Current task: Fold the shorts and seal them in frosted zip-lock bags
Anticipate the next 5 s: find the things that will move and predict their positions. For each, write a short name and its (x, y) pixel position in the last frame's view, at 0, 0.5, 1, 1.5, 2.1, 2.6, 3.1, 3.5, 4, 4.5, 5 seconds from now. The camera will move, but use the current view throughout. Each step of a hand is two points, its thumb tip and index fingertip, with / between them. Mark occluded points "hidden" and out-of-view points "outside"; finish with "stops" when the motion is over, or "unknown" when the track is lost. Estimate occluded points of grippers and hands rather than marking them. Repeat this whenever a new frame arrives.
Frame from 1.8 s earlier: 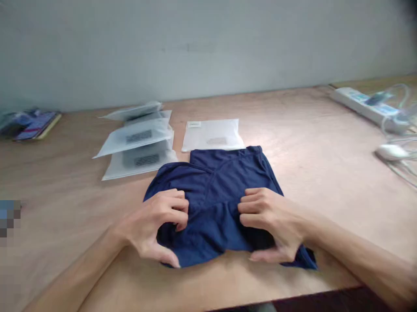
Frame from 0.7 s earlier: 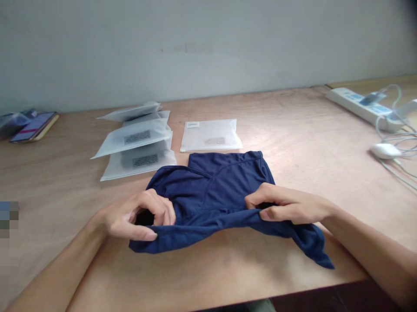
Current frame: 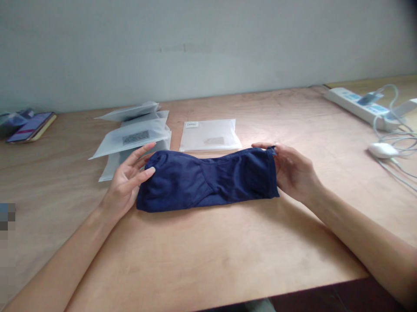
navy blue shorts: (210, 179) (211, 181) (208, 182) (208, 182) (212, 181) (214, 181) (219, 180) (222, 184) (207, 197) (207, 193) (205, 190)
left hand: (156, 168)/(154, 145) (170, 180)/(175, 159) (184, 195)/(195, 172) (184, 194)/(194, 173) unknown
right hand: (268, 146)/(255, 148) (261, 159)/(255, 141) (230, 191)/(221, 167) (236, 183)/(232, 159) (249, 163)/(248, 149) (254, 164)/(249, 144) (257, 159)/(261, 135) (251, 176)/(246, 141) (222, 195)/(221, 148) (214, 216)/(196, 205) (226, 198)/(208, 180)

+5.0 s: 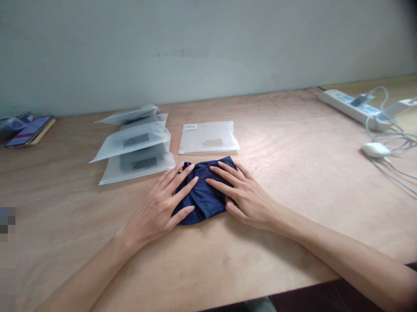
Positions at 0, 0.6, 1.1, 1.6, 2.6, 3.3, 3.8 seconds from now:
navy blue shorts: (205, 191) (209, 189) (216, 187) (206, 192) (209, 180) (211, 185) (212, 185)
left hand: (191, 205)/(200, 180) (185, 207)/(202, 195) (190, 218)/(202, 198) (192, 205)/(199, 184) (192, 205)/(203, 183) (189, 181)/(199, 161) (190, 176)/(197, 163)
right hand: (225, 199)/(207, 181) (228, 180)/(227, 160) (239, 173)/(232, 154) (226, 219)/(211, 212) (225, 194)/(215, 174) (229, 192)/(218, 182) (231, 193)/(218, 183)

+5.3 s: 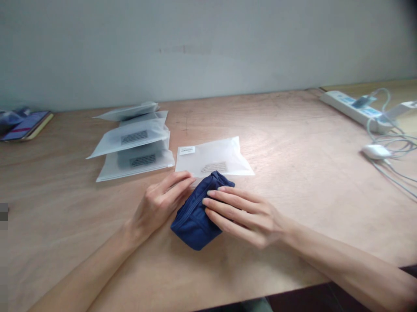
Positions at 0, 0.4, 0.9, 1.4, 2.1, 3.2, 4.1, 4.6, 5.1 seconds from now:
navy blue shorts: (200, 211) (200, 213) (207, 198) (219, 197) (220, 199) (213, 192) (209, 169) (211, 170) (217, 174)
frosted zip-lock bag: (212, 159) (209, 159) (215, 161) (218, 164) (219, 166) (214, 177) (217, 168) (220, 169) (222, 170)
left hand: (187, 189)/(194, 181) (183, 191)/(196, 184) (184, 189)/(193, 184) (194, 198)/(202, 191) (196, 203)/(203, 199) (198, 216)/(206, 216) (178, 185)/(180, 185) (182, 190)/(191, 187) (193, 207)/(204, 202)
right hand: (224, 223)/(209, 215) (221, 205)/(206, 195) (230, 190)/(213, 179) (237, 182)/(225, 172) (230, 191)/(217, 181) (234, 189)/(222, 189) (224, 194)/(218, 182) (226, 196)/(220, 188) (217, 214)/(205, 208)

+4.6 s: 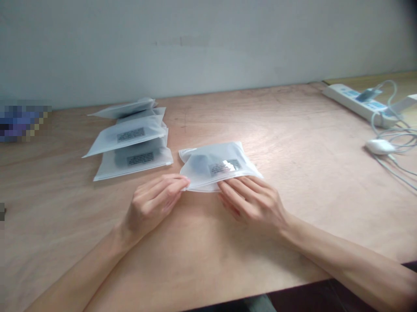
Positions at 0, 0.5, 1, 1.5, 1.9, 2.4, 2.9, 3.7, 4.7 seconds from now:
navy blue shorts: (210, 167) (218, 171) (220, 173) (219, 170) (212, 160) (205, 155) (205, 159) (154, 125) (116, 123)
frosted zip-lock bag: (218, 166) (221, 168) (223, 170) (222, 169) (211, 161) (205, 156) (204, 160) (164, 129) (116, 125)
left hand: (180, 188)/(189, 186) (191, 206)/(202, 200) (200, 214)/(209, 215) (190, 201)/(200, 200) (174, 180)/(176, 185) (169, 175)/(170, 179) (195, 207)/(194, 190) (166, 171)/(162, 153) (188, 198)/(198, 171)
right hand: (225, 194)/(219, 186) (216, 213)/(204, 206) (212, 216)/(213, 223) (220, 201)/(221, 210) (232, 183)/(230, 188) (245, 173)/(243, 178) (244, 181)/(237, 180) (229, 184)/(228, 152) (219, 197)/(214, 167)

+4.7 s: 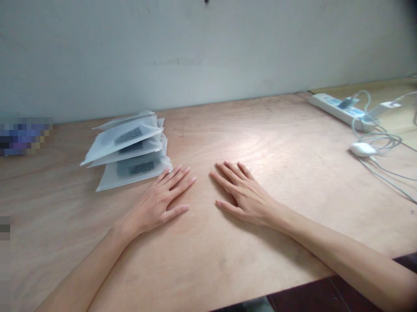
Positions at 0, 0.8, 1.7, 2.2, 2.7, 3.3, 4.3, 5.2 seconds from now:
frosted zip-lock bag: (133, 171) (133, 171) (134, 170) (145, 173) (169, 181) (175, 182) (173, 184) (174, 188)
black shorts: (137, 166) (137, 166) (137, 166) (150, 169) (174, 177) (176, 176) (177, 179) (178, 183)

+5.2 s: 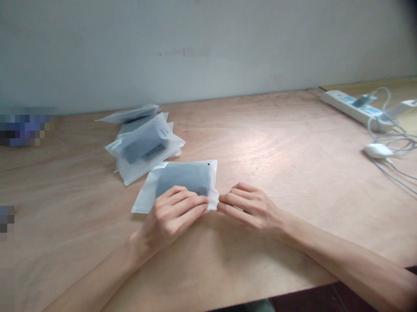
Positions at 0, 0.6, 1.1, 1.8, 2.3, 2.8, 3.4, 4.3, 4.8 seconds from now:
frosted zip-lock bag: (179, 185) (192, 172) (203, 164) (208, 162) (212, 166) (214, 167) (223, 175) (221, 166) (219, 158)
black shorts: (182, 179) (194, 169) (204, 160) (211, 158) (212, 161) (212, 171) hidden (221, 228) (219, 210)
left hand: (202, 209)/(209, 209) (189, 193)/(196, 194) (177, 182)/(181, 182) (184, 185)/(187, 183) (188, 191)/(193, 192) (190, 188)/(199, 182) (190, 187)/(193, 182) (197, 197)/(199, 175) (195, 199)/(201, 176)
right hand: (226, 210)/(220, 212) (229, 188)/(228, 190) (240, 170)/(245, 174) (239, 186)/(228, 181) (224, 204)/(211, 189) (223, 200)/(214, 187) unknown

